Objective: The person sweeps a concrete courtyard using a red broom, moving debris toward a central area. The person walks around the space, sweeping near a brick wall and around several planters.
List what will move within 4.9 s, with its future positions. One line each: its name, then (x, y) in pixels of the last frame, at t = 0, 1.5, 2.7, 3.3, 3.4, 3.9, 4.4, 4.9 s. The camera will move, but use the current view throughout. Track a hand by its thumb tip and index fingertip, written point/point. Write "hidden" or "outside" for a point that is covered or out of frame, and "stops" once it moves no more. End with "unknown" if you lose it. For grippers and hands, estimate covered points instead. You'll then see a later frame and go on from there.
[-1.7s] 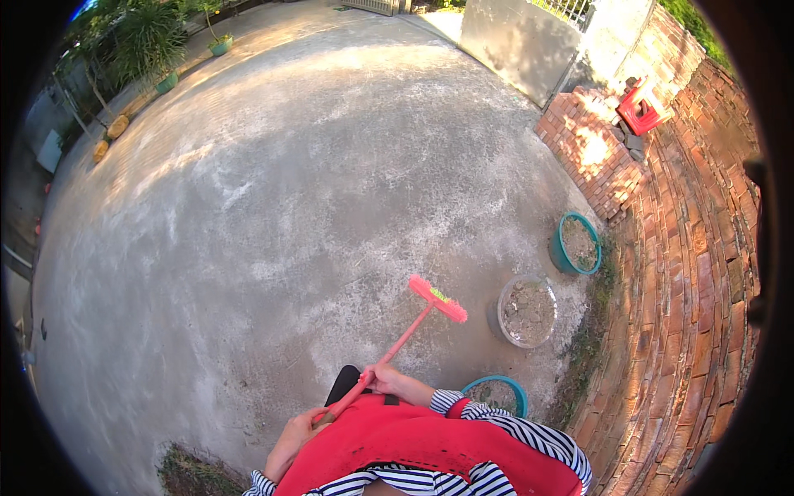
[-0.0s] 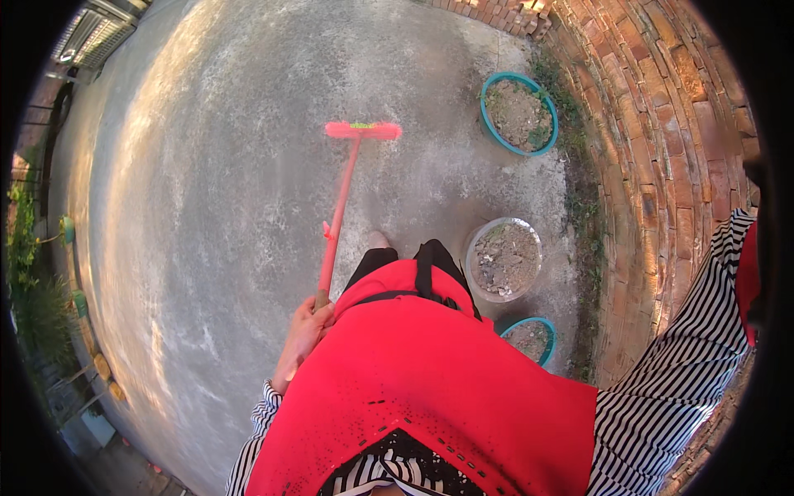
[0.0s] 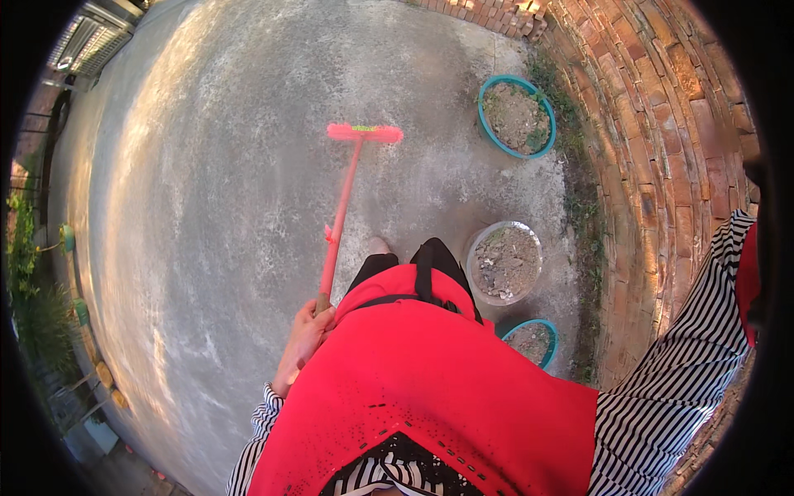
red long-handled broom: (344, 201) outside (526, 6) (555, 45) (559, 55) (598, 136) (611, 172) (622, 255)
left hand: (335, 310)/(333, 309) (357, 2)/(352, 10) outside outside outside (569, 59)/(564, 65) (590, 78)/(584, 83) (619, 175)/(616, 177)
right hand: (471, 309)/(471, 307) (381, 6)/(380, 6) (497, 13)/(494, 10) (518, 38)/(518, 35) (521, 44)/(520, 42) (568, 115)/(569, 113) (587, 139)/(585, 138) (608, 216)/(609, 216)

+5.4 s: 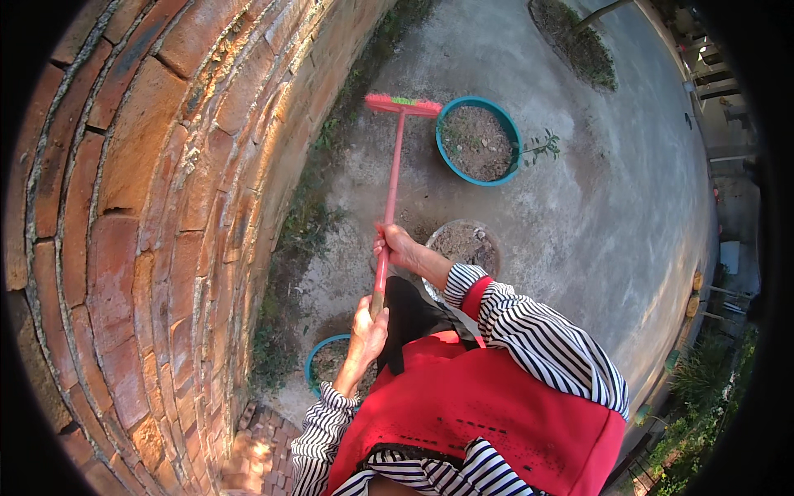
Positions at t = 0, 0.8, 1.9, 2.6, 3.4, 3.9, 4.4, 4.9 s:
red long-handled broom: (395, 180) (405, 91) (426, 60) (436, 65) (425, 74) (349, 224) (365, 209) (372, 255)
left hand: (384, 311)/(380, 301) (374, 223)/(372, 221) (407, 126)/(405, 133) (413, 132)/(410, 139) (415, 126)/(414, 135) (354, 364)/(353, 380) (378, 315)/(383, 327) (400, 387)/(405, 396)
right hand: (376, 225)/(376, 229) (372, 153)/(375, 157) (412, 93)/(411, 99) (419, 102)/(418, 104) (412, 107)/(413, 108) (336, 291)/(337, 296) (369, 254)/(370, 254) (383, 299)/(385, 304)

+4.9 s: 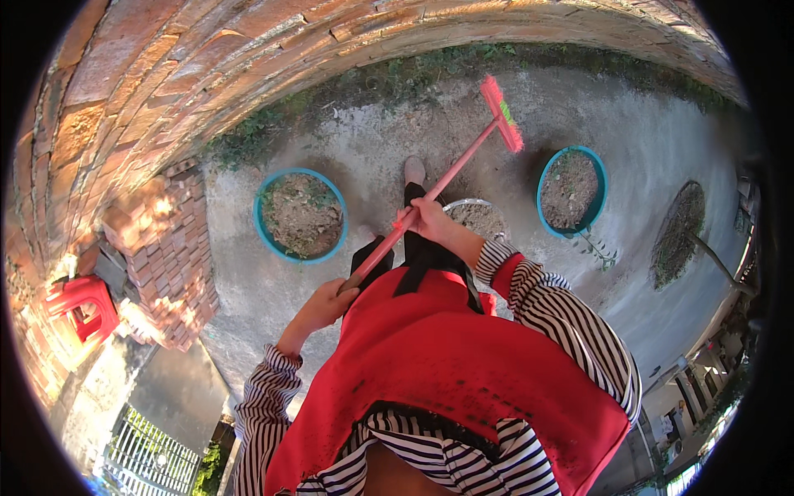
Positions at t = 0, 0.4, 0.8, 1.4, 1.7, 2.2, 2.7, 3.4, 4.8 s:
red long-handled broom: (455, 169) (366, 206) (323, 251) (424, 207) (366, 200) (358, 210) (385, 199) (252, 234) (319, 239)
left hand: (360, 289)/(354, 299) (325, 320)/(329, 326) (298, 372)/(300, 373) (350, 278)/(343, 272) (274, 313)/(273, 300) (270, 304)/(269, 288) (320, 297)/(324, 288) (273, 348)/(278, 335) (309, 364)/(312, 366)
right hand: (410, 202)/(408, 207) (351, 227)/(352, 226) (309, 268)/(310, 272) (403, 205)/(401, 206) (340, 214)/(346, 216) (333, 222)/(338, 223) (368, 214)/(367, 219) (267, 249)/(270, 250) (321, 257)/(324, 260)

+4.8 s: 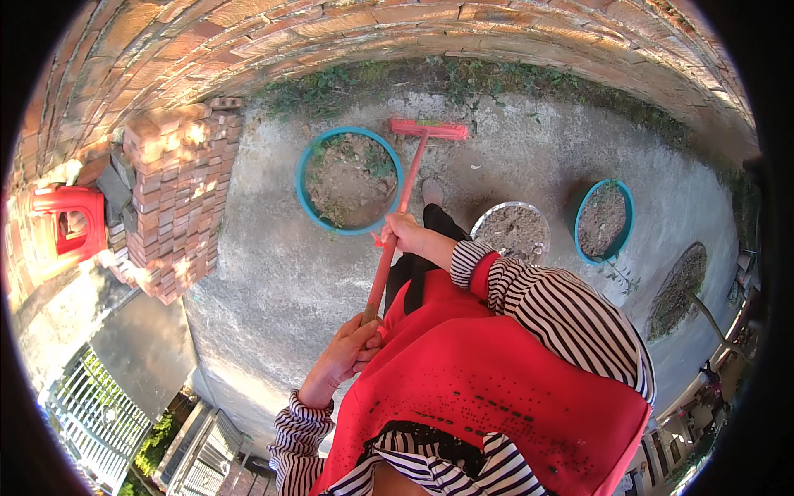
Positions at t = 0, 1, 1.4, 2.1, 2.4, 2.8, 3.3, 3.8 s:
red long-handled broom: (409, 184) (419, 230) (459, 223) (451, 281) (449, 275) (416, 302) (432, 293) (387, 308)
left hand: (377, 318)/(378, 322) (418, 350)/(415, 355) (520, 332)/(516, 338) (433, 380)/(429, 388) (430, 388)/(432, 393) (422, 405)/(425, 411) (412, 378)/(418, 378) (349, 386)/(355, 383)
right hand: (386, 215)/(389, 217) (408, 232)/(409, 241) (473, 252)/(474, 255) (427, 292)/(426, 294) (430, 289)/(429, 292) (412, 323)/(412, 323) (431, 281)/(433, 287) (383, 306)/(381, 309)

